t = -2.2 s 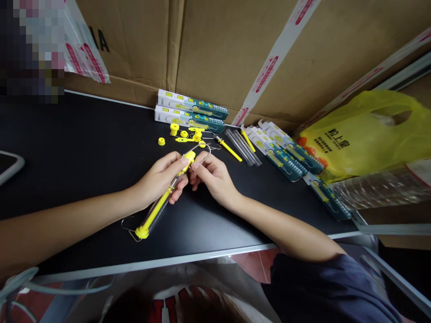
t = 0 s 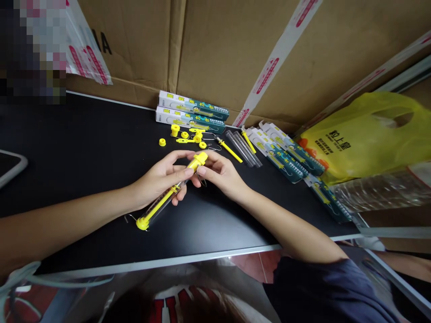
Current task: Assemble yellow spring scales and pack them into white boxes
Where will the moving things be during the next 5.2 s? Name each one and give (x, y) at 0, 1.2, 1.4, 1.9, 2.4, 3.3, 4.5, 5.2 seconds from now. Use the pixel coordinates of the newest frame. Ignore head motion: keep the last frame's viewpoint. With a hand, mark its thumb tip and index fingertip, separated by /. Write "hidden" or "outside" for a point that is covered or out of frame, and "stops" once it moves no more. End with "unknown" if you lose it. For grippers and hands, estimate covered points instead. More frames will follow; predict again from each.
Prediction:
yellow spring scale: (172, 191) (239, 142) (245, 140) (245, 136) (237, 142) (214, 147) (223, 151) (237, 147)
left hand: (197, 169)/(196, 157) (193, 176)/(191, 171) (187, 175)/(184, 168) (192, 171)/(189, 157) (201, 187)/(191, 195) (192, 167)/(193, 172) (198, 177)/(201, 177) (198, 219)/(192, 228)
right hand: (195, 170)/(194, 161) (270, 125)/(255, 112) (277, 127)/(267, 110) (286, 117)/(272, 103) (268, 117)/(251, 114) (238, 133)/(235, 113) (252, 120)/(220, 134) (265, 112)/(235, 126)

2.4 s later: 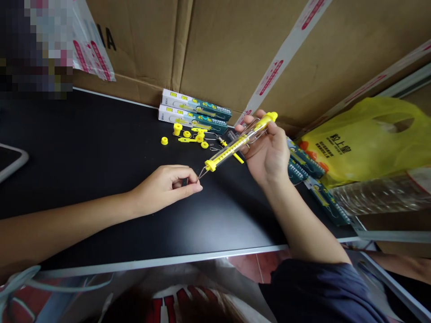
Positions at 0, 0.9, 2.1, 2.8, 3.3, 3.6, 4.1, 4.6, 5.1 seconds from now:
yellow spring scale: (240, 142) (217, 147) (226, 150) (240, 147) (235, 151) (238, 148) (225, 148) (202, 152) (200, 152)
white and teal box: (300, 156) (300, 156) (300, 156) (300, 156) (300, 156) (300, 156) (300, 156) (300, 156) (293, 148)
left hand: (203, 187)/(192, 194) (195, 166)/(195, 171) (201, 177)/(203, 177) (200, 218)/(193, 227) (201, 215)/(187, 228) (202, 210)/(185, 225) (197, 184)/(188, 163) (189, 167)/(192, 155) (188, 164)/(190, 152)
right hand: (272, 118)/(255, 114) (242, 133)/(239, 113) (257, 121)/(224, 133) (269, 113)/(238, 127) (264, 116)/(234, 129) (267, 115)/(233, 124) (256, 121)/(230, 127) (239, 147)/(233, 125) (280, 141)/(287, 139)

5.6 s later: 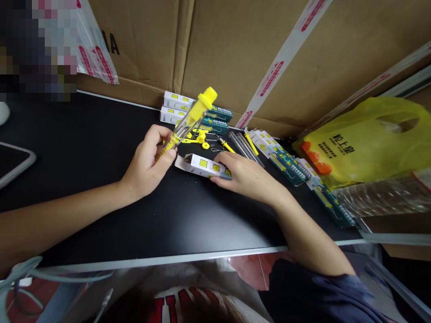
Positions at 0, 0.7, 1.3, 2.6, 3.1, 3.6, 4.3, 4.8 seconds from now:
yellow spring scale: (183, 128) (189, 143) (188, 141) (195, 164) (193, 167) (186, 184) (207, 157) (201, 175)
white and teal box: (226, 171) (225, 167) (225, 167) (274, 159) (278, 161) (233, 186) (250, 170) (237, 181)
left hand: (176, 150)/(173, 143) (187, 161)/(175, 159) (195, 168)/(188, 146) (194, 172)/(190, 167) (190, 173)/(190, 167) (190, 184)/(195, 173) (187, 154)/(185, 149) (195, 178)/(197, 176)
right hand: (213, 177)/(215, 169) (214, 175)/(213, 164) (212, 175)/(212, 164) (231, 158)/(229, 145) (221, 173)/(217, 157) (196, 195)/(192, 182) (218, 172)/(212, 160) (203, 189)/(199, 163)

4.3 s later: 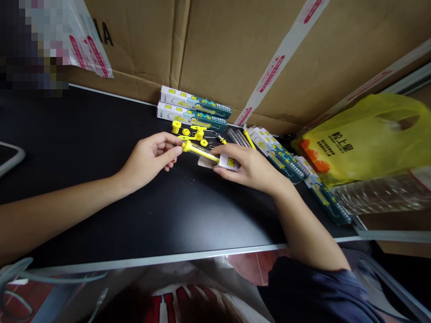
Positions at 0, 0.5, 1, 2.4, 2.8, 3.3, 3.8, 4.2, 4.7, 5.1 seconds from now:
yellow spring scale: (205, 154) (199, 173) hidden hidden hidden hidden hidden hidden hidden hidden
white and teal box: (249, 168) (236, 179) (232, 183) (231, 183) (225, 177) stops
left hand: (184, 151)/(182, 146) (192, 176)/(195, 174) (192, 179)/(191, 181) (192, 177)/(197, 184) (185, 169)/(189, 170) (184, 168)/(187, 156) (185, 168)/(186, 167) (188, 169)/(188, 165) (189, 166)/(179, 159) (188, 167)/(177, 174)
right hand: (216, 170)/(210, 158) (201, 187)/(197, 161) (194, 193)/(198, 174) (189, 190)/(194, 172) (197, 184)/(196, 170) (200, 178)/(200, 165) (199, 181)/(198, 168) stops

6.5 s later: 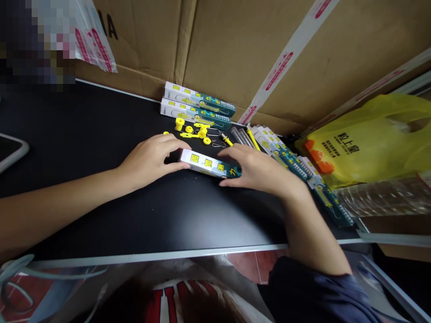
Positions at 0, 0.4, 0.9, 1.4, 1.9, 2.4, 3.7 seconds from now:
white and teal box: (221, 168) (217, 166) (214, 163) (208, 160) (203, 151) (202, 135) (198, 122)
left hand: (188, 166)/(189, 153) (184, 164)/(184, 155) (180, 144)/(172, 153) (172, 137)/(163, 150) (167, 123)/(153, 144) (153, 112)/(151, 134) (160, 112)/(146, 114)
right hand: (221, 184)/(218, 159) (243, 184)/(251, 167) (250, 174)/(250, 165) (249, 183)/(240, 171) (246, 169)/(241, 154) (255, 143)/(265, 134) (242, 132)/(251, 131)

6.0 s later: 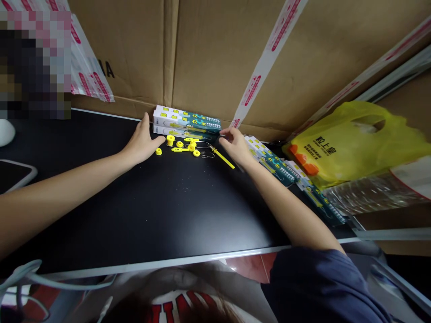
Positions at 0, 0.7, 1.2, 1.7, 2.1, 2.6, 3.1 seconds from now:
left hand: (163, 139)/(153, 110) (187, 197)/(182, 163) (234, 224)/(233, 187) (212, 255)/(227, 254) (163, 202)/(158, 166) outside/(213, 320) (192, 198)/(186, 200)
right hand: (221, 139)/(219, 135) (239, 144)/(238, 144) (234, 147)/(231, 148) (232, 150)/(229, 150) (231, 150)/(229, 150) (256, 146)/(254, 146) (253, 155)/(260, 148)

